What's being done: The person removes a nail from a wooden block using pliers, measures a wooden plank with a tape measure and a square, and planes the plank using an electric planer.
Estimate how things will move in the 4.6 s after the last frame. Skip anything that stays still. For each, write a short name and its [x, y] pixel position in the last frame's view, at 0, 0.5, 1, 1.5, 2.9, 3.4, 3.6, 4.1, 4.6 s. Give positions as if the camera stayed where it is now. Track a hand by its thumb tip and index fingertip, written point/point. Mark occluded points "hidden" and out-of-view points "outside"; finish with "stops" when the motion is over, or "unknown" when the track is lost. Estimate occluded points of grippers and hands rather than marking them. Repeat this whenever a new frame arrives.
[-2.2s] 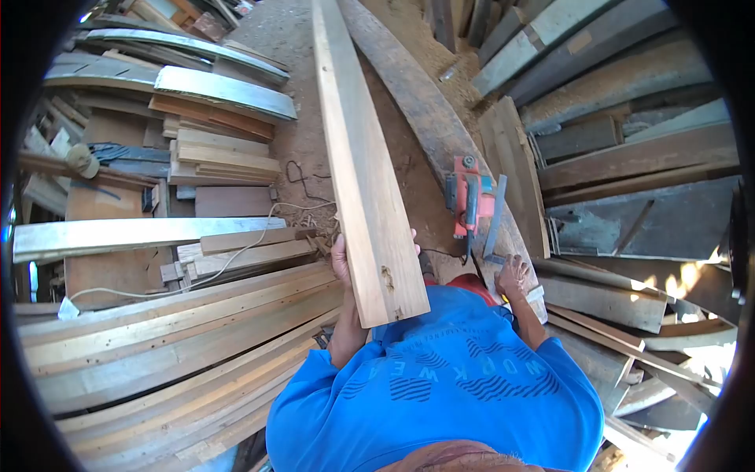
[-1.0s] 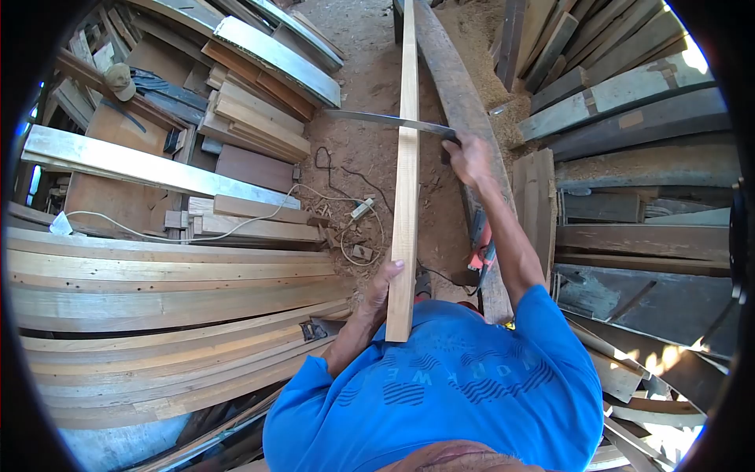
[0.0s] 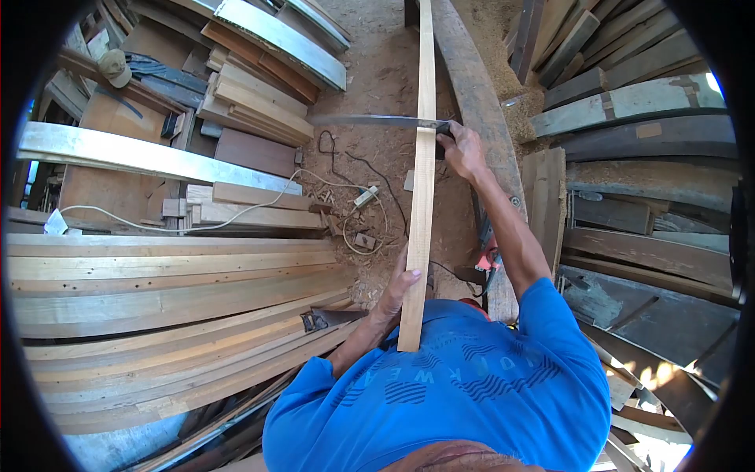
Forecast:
long pale wooden plank: [423, 172] [429, 172] [431, 153] [431, 154] [582, 161] [483, 166] [440, 139] [441, 135] [444, 157]
metal try square: [389, 120] [393, 129] [506, 132] [534, 253] hidden hidden [500, 296] stops
left hand: [418, 273]/[417, 245] [423, 270]/[422, 245] [421, 277]/[419, 250] [402, 269]/[424, 264] [475, 104]/[594, 96] [451, 236]/[488, 228] [434, 258]/[442, 250] [445, 270]/[428, 248] [447, 270]/[432, 247]
right hand: [442, 137]/[442, 131] [445, 142]/[444, 136] [514, 168]/[510, 168] [513, 280]/[517, 272] [510, 303]/[511, 309] [507, 293]/[508, 297] [511, 277]/[512, 276] [499, 237]/[518, 232] [508, 235]/[524, 228]

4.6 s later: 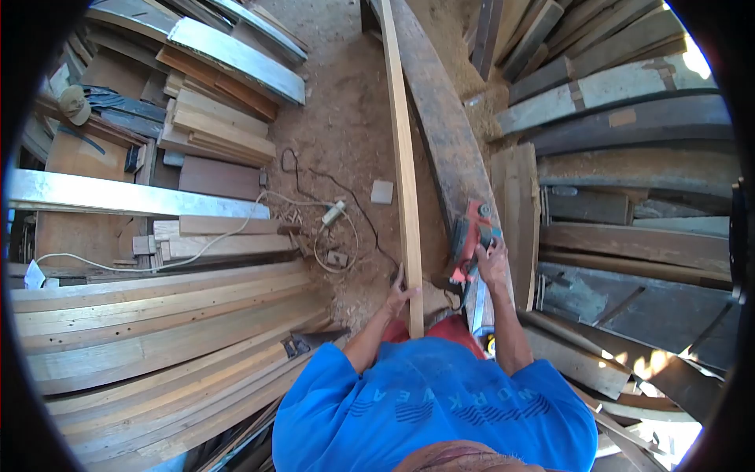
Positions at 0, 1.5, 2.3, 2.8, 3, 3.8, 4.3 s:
long pale wooden plank: [406, 171] [391, 227] [383, 234] [392, 236] [393, 231] [392, 236] [402, 242]
metal try square: [478, 307] [493, 293] [366, 224] [346, 215] [347, 211] [346, 268] [353, 286]
left hand: [419, 289]/[402, 265] [369, 285]/[413, 277] [384, 305]/[399, 295] [396, 308]/[400, 284] [396, 308]/[400, 283] [374, 292]/[408, 295] [377, 286]/[418, 284]
right hand: [480, 247]/[496, 237] [485, 335]/[489, 325] [434, 230]/[430, 222] [411, 222]/[408, 216] [409, 210]/[407, 203] [415, 276]/[411, 267] [431, 286]/[432, 282]

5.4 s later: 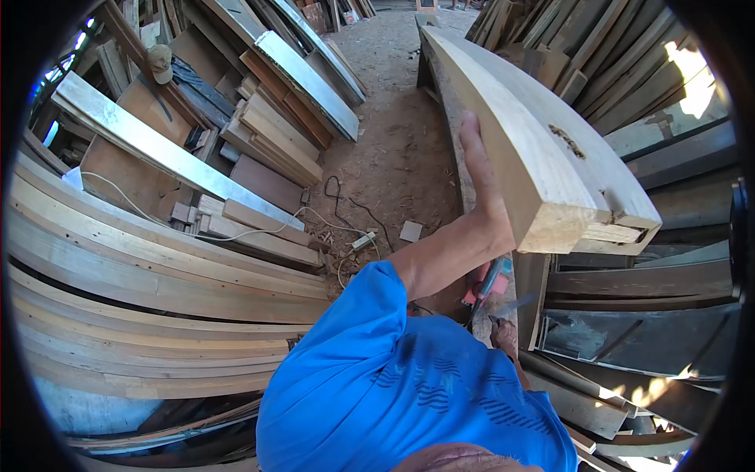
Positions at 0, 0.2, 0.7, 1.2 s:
long pale wooden plank: [533, 136] [542, 133] [527, 147] [431, 190]
left hand: [443, 108]/[534, 109] [452, 102]/[535, 101] [458, 125]/[524, 122] [395, 261]/[418, 262]
right hand: [495, 322]/[499, 322] [494, 331]/[496, 333] [501, 322]/[501, 323] [478, 286]/[472, 288]

